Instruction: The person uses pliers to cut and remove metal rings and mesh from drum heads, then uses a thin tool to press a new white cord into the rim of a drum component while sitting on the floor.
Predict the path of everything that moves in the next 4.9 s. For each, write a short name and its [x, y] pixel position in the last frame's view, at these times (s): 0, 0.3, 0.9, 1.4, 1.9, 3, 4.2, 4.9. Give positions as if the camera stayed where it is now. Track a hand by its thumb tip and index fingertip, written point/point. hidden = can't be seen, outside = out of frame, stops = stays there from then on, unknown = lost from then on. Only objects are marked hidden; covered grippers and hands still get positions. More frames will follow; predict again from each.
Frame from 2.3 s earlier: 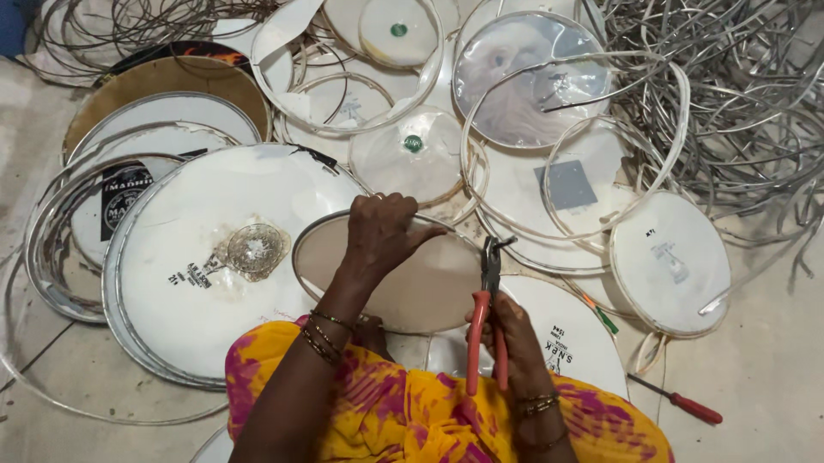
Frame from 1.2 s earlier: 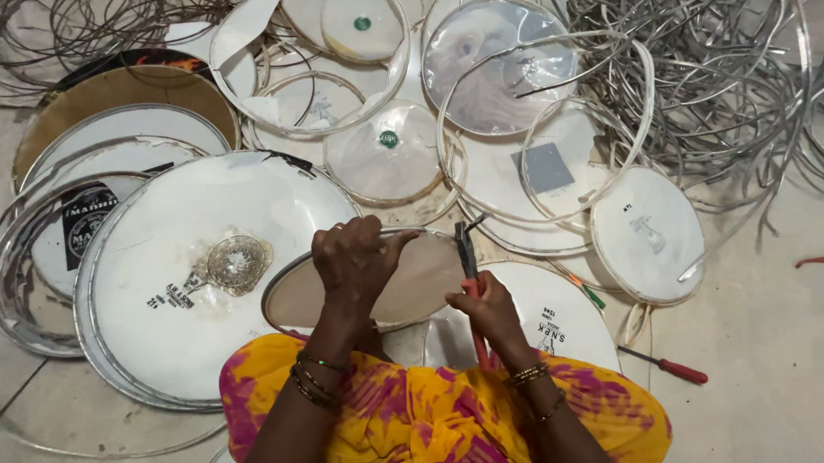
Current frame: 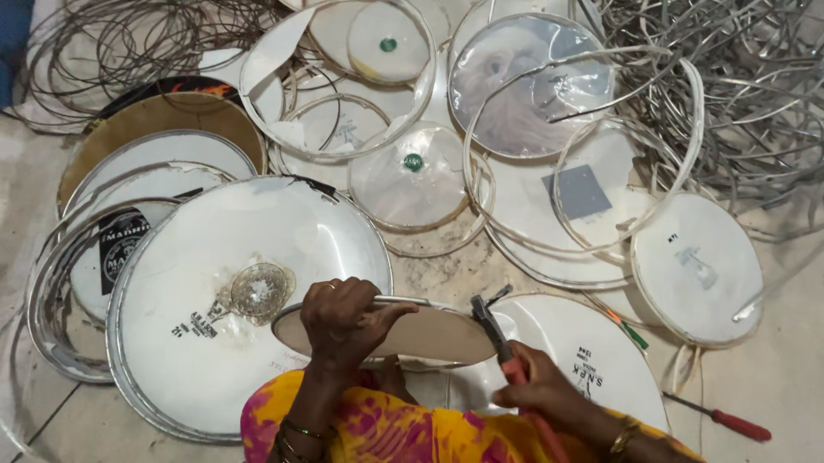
white drum head with metal rim: [393, 334] [384, 328] [384, 330] [413, 320] [432, 295] [447, 263] [433, 274] [431, 274]
large red-handled pliers: [511, 364] [485, 352] [483, 345] [512, 360] [488, 364] [461, 392] [464, 398] [447, 394]
metal rim strip: [496, 297] [491, 285] [492, 273] [529, 296] [503, 310] hidden [478, 347] [443, 348]
left hand: [414, 307]/[370, 312] [404, 292]/[360, 300] [394, 290]/[350, 301] [433, 291]/[399, 274] [422, 227]/[419, 183] [462, 229]/[440, 179] [436, 223]/[402, 185] [415, 242]/[388, 189]
right hand: [496, 398]/[499, 367] [464, 378]/[465, 345] [462, 365]/[466, 351] [522, 349]/[508, 370] [497, 349]/[480, 361] [456, 402]/[444, 391] [466, 422]/[423, 369] [451, 417]/[409, 377]

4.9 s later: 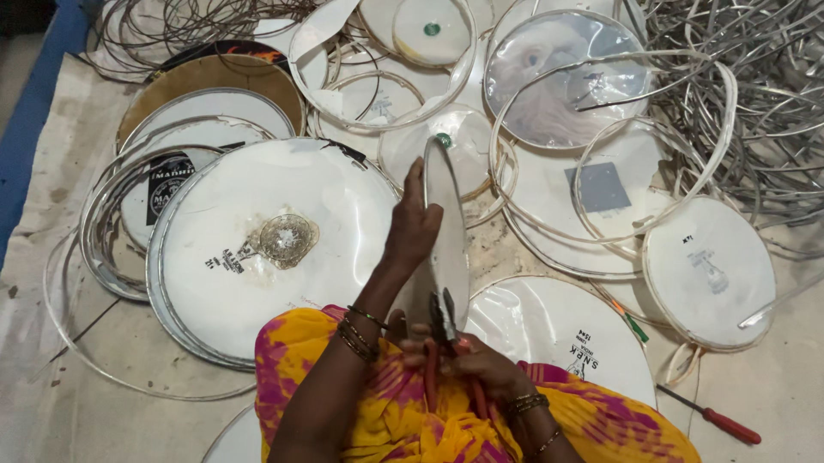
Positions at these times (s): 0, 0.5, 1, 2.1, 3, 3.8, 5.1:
white drum head with metal rim: [444, 238] [436, 193] [443, 191] [458, 183] [430, 199] [418, 216] [439, 211]
large red-handled pliers: [447, 347] [429, 331] [436, 335] [481, 328] [434, 344] [435, 358] [468, 356]
metal rim strip: [448, 306] [424, 306] [430, 302] [479, 274] [432, 329] [406, 343] [492, 346]
left hand: [433, 206]/[414, 156] [418, 199]/[401, 138] [438, 197]/[426, 142] [475, 175]/[454, 128] [409, 192]/[385, 173] [401, 206]/[387, 178] [429, 184]/[401, 161]
right hand: [448, 366]/[414, 329] [429, 352]/[404, 331] [435, 331]/[415, 330] [482, 321]/[466, 319] [433, 361]/[411, 335] [432, 375]/[414, 353] [465, 353]/[437, 330]

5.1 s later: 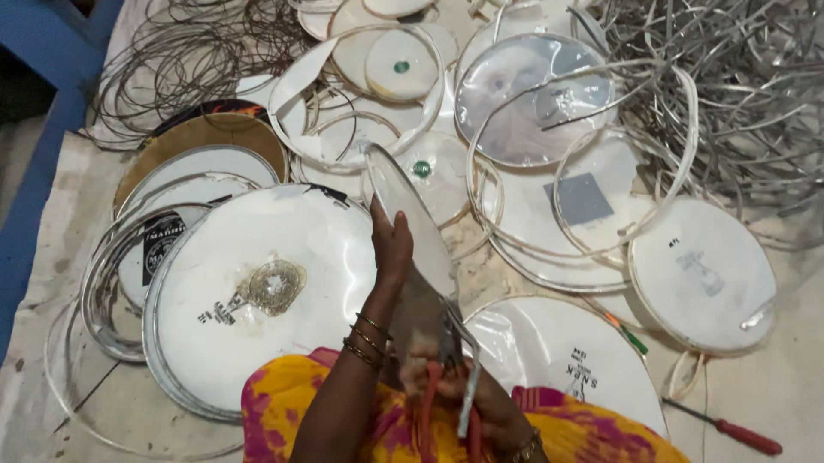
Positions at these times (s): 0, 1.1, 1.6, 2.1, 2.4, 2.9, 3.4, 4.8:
white drum head with metal rim: [415, 234] [437, 219] [457, 234] [388, 274] [370, 306] [380, 333] [383, 343] [430, 266]
large red-handled pliers: [448, 379] [447, 366] [555, 338] [583, 328] [546, 331] [514, 308] [496, 304] [502, 365]
metal rim strip: [471, 367] [467, 381] [668, 319] [679, 235] [670, 232] [584, 141] [527, 162] [645, 329]
left hand: [401, 210]/[373, 190] [412, 162]/[404, 154] [482, 249]/[471, 223] [448, 261]/[417, 232] [415, 280]/[367, 251] [393, 266]/[352, 253] [388, 277]/[348, 270] [453, 272]/[435, 245]
right hand: [443, 376]/[416, 355] [449, 371]/[430, 368] [560, 331]/[541, 315] [595, 314]/[574, 307] [532, 317]/[532, 308] [511, 271]/[508, 293] [499, 263]/[494, 287] [513, 327]/[487, 360]

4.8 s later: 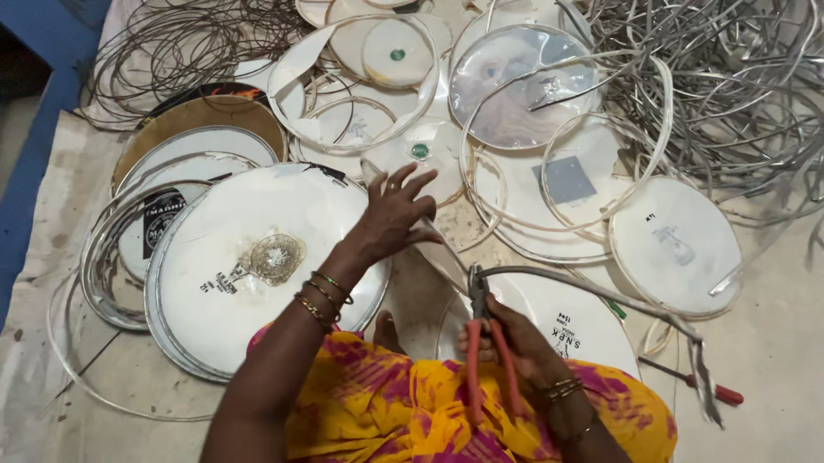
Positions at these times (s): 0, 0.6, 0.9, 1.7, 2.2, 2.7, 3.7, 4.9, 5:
white drum head with metal rim: [422, 235] [414, 253] [425, 190] [434, 183] [421, 189] [370, 228] [381, 221] [311, 250] [301, 250]
large red-handled pliers: [484, 332] [447, 361] [434, 325] [433, 303] [423, 300] [446, 302] [501, 254] [407, 280] [398, 279]
metal rim strip: [612, 296] [536, 376] [454, 385] [344, 338] [336, 341] [511, 225] [575, 159] [433, 215] [427, 216]
left hand: [443, 241]/[427, 216] [409, 209]/[379, 165] [391, 183]/[362, 136] [356, 198]/[354, 179] [342, 212]/[340, 194] [344, 200]/[298, 192] [430, 197]/[393, 196] [330, 252]/[310, 265] [319, 254]/[298, 267]
right hand: [495, 297]/[471, 327] [456, 365]/[428, 334] [433, 336]/[422, 302] [443, 330]/[434, 305] [431, 329]/[425, 305] [437, 294]/[435, 296] [481, 260]/[506, 244] [392, 293]/[394, 284] [385, 297]/[388, 286]

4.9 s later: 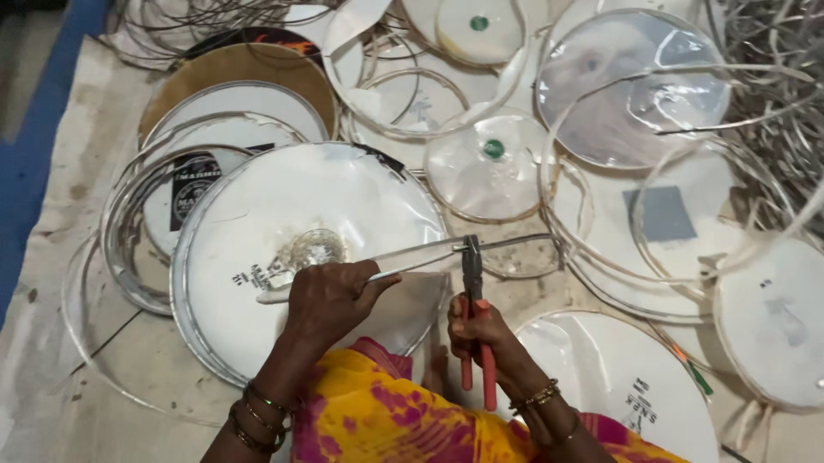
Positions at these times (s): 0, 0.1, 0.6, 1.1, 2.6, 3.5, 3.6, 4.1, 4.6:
white drum head with metal rim: [373, 268] [361, 267] [356, 269] [418, 205] [549, 199] [515, 204] [510, 189] [524, 164] [588, 145]
large red-handled pliers: [475, 313] [467, 312] [458, 337] [494, 323] [550, 340] [524, 328] [522, 332] [541, 358] [541, 345]
metal rim strip: [518, 240] [512, 243] [484, 273] [547, 284] [575, 310] [645, 299] [639, 297] [621, 306] [687, 356]
left hand: [396, 276]/[369, 284] [383, 276]/[355, 286] [356, 290]/[343, 282] [411, 220]/[354, 166] [560, 168]/[554, 160] [489, 195]/[475, 182] [474, 206]/[463, 187] [444, 234]/[449, 220] [437, 226]/[456, 201]
right hand: [456, 326]/[458, 313] [450, 332]/[452, 316] [453, 370]/[441, 345] [482, 342]/[474, 322] [544, 336]/[541, 334] [510, 351]/[526, 339] [508, 351]/[525, 336] [512, 384]/[516, 358] [504, 357]/[524, 337]

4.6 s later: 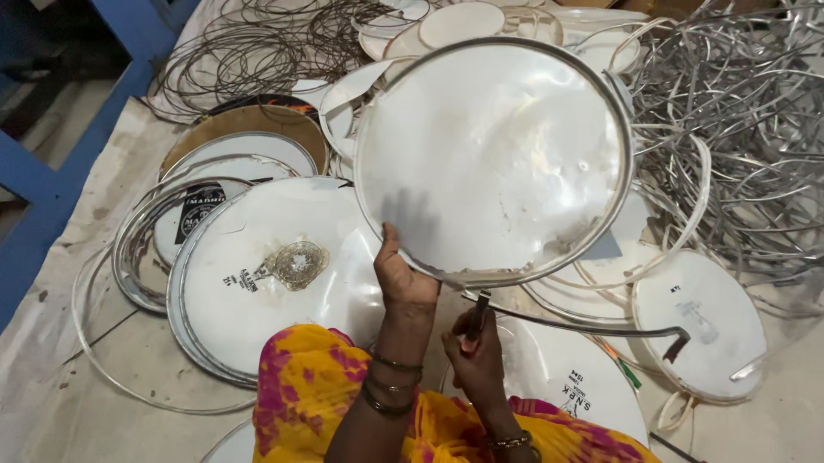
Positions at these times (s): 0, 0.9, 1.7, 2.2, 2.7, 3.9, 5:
white drum head with metal rim: [493, 162] [376, 180] [382, 230] [298, 245] [337, 277] [329, 297] [437, 320]
large red-handled pliers: [475, 328] [480, 361] [489, 341] [454, 257] [462, 240] [818, 419] outside
metal rim strip: [586, 329] [458, 273] [446, 263] [559, 221] [551, 211] hidden hidden
left hand: [388, 221]/[403, 202] [419, 223]/[388, 198] [430, 247]/[391, 220] [392, 214]/[345, 201] [394, 207]/[363, 211] [317, 249]/[285, 258] [409, 291]/[384, 284]
right hand: [445, 339]/[461, 322] [481, 367]/[456, 351] [495, 347]/[470, 343] [475, 273]/[478, 258] [479, 267]/[492, 267] outside [610, 385]/[612, 382]

